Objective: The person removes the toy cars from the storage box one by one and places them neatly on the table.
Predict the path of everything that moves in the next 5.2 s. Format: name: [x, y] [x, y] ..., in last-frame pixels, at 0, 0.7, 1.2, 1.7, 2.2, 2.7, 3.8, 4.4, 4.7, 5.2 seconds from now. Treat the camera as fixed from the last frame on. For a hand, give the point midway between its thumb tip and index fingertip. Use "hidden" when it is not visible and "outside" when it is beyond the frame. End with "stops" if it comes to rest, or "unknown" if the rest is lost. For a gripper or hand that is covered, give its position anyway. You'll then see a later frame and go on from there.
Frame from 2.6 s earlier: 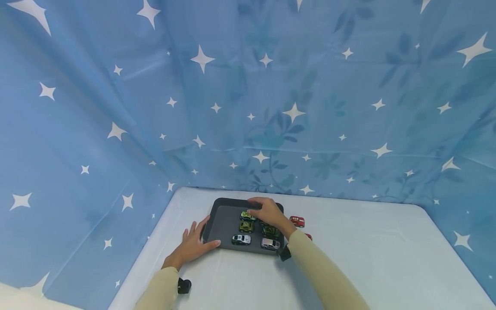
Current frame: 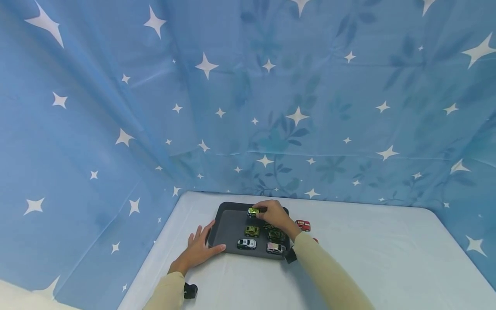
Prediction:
lime green and silver toy car: [255, 212] [280, 208] [300, 212] [319, 218] [327, 226] stops
right hand: [258, 213] [283, 210] [304, 212] [324, 220] [332, 227] [335, 229] [329, 214] [309, 206] [296, 203] [281, 203]

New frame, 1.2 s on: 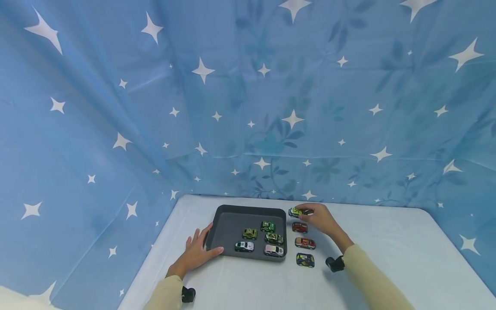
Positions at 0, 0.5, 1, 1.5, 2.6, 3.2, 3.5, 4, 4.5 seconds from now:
lime green and silver toy car: [297, 213] [315, 219] [323, 227] stops
right hand: [301, 214] [320, 221] [329, 228] [331, 230] [326, 215] [305, 207] [293, 204] [278, 205] [264, 209]

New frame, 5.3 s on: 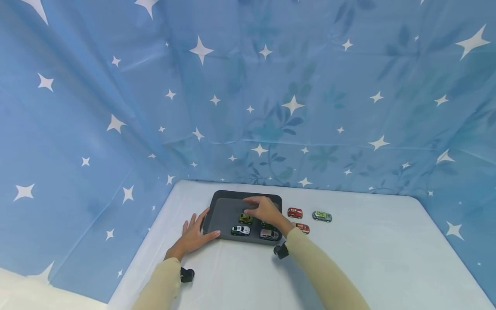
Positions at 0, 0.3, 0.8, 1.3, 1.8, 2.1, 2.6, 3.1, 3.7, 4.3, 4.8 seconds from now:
olive green toy car: [246, 219] [246, 219] [245, 218] [246, 218] [246, 217] [246, 218] [246, 215] [254, 214] [279, 214] [304, 219] [319, 226]
right hand: [247, 207] [246, 210] [245, 213] [244, 217] [245, 217] [245, 218] [246, 217] [254, 214] [278, 214] [305, 218] [321, 225]

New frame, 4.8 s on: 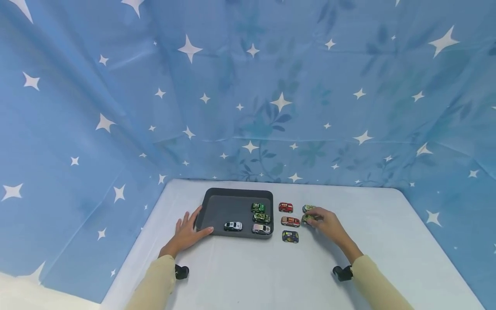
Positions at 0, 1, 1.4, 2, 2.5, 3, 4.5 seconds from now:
right hand: [311, 218] [313, 219] [310, 210] [295, 204] [273, 202] [252, 204] [233, 222]

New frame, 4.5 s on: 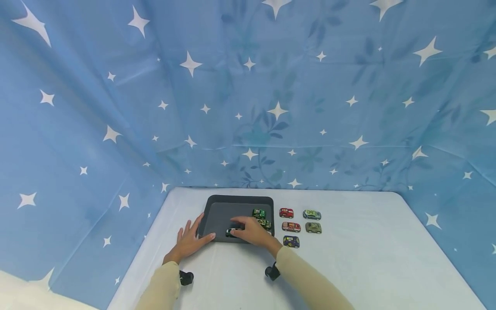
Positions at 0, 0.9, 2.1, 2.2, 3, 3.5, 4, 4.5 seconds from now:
white and green toy car: [233, 232] [234, 232] [234, 230] [235, 229] [259, 222] [284, 221] [305, 223] [315, 231]
right hand: [234, 227] [237, 232] [237, 229] [238, 229] [263, 223] [290, 222] [311, 224] [321, 233]

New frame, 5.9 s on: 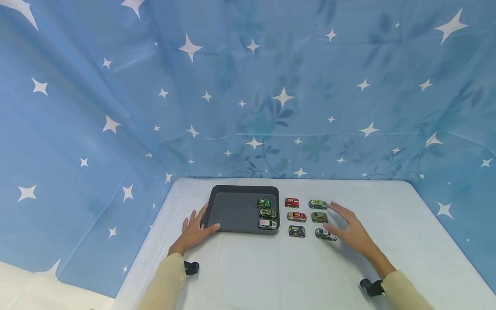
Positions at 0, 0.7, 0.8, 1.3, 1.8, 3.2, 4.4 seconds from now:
right hand: [330, 216] [305, 200] [300, 199] [282, 190] [267, 188] [263, 200] [262, 200]

